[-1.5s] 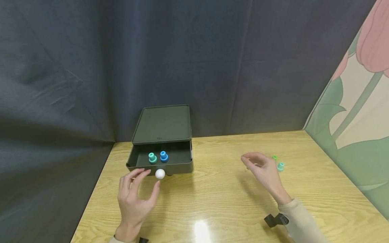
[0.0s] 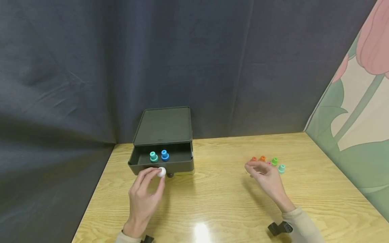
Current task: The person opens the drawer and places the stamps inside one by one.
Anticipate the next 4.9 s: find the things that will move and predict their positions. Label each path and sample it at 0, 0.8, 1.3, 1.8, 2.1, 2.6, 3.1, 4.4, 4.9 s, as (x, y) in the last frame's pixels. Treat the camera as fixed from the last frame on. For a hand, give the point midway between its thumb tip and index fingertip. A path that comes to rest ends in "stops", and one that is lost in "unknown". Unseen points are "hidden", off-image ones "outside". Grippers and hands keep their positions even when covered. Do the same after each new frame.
dark green drawer with white knob: (162, 165) (163, 159) (163, 156) (163, 153) (164, 151) (164, 147) stops
left hand: (166, 174) (168, 169) (167, 164) (168, 160) (168, 158) (168, 155) (169, 154) (172, 165) (173, 165)

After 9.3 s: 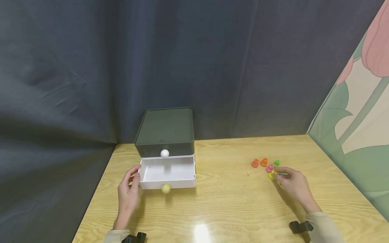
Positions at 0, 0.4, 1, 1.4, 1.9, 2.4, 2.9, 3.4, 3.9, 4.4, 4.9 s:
yellow stamp: (272, 175) (272, 175) (272, 174) (270, 172) (258, 166) (248, 166) (238, 165) (223, 164) (209, 164) (199, 164) (178, 166)
right hand: (278, 173) (279, 174) (278, 174) (276, 171) (266, 164) (255, 164) (245, 163) (229, 162) (214, 163) (204, 162) (183, 164)

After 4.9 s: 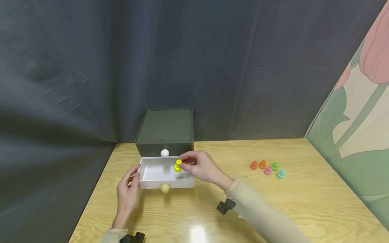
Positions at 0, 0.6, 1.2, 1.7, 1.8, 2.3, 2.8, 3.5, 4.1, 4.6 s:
yellow stamp: (178, 165) (161, 172) (156, 173) stops
right hand: (183, 164) (165, 171) (159, 172) (159, 174) (159, 174) (160, 173) (163, 173) (173, 166) (188, 165) (205, 166)

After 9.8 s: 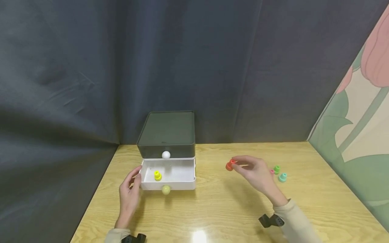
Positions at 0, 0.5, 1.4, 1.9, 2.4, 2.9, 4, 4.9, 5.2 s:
red stamp: (230, 165) (217, 165) (199, 166) (182, 167) (177, 168) (171, 171) (167, 174) stops
right hand: (236, 163) (224, 164) (205, 165) (188, 166) (182, 167) (175, 171) (169, 172) stops

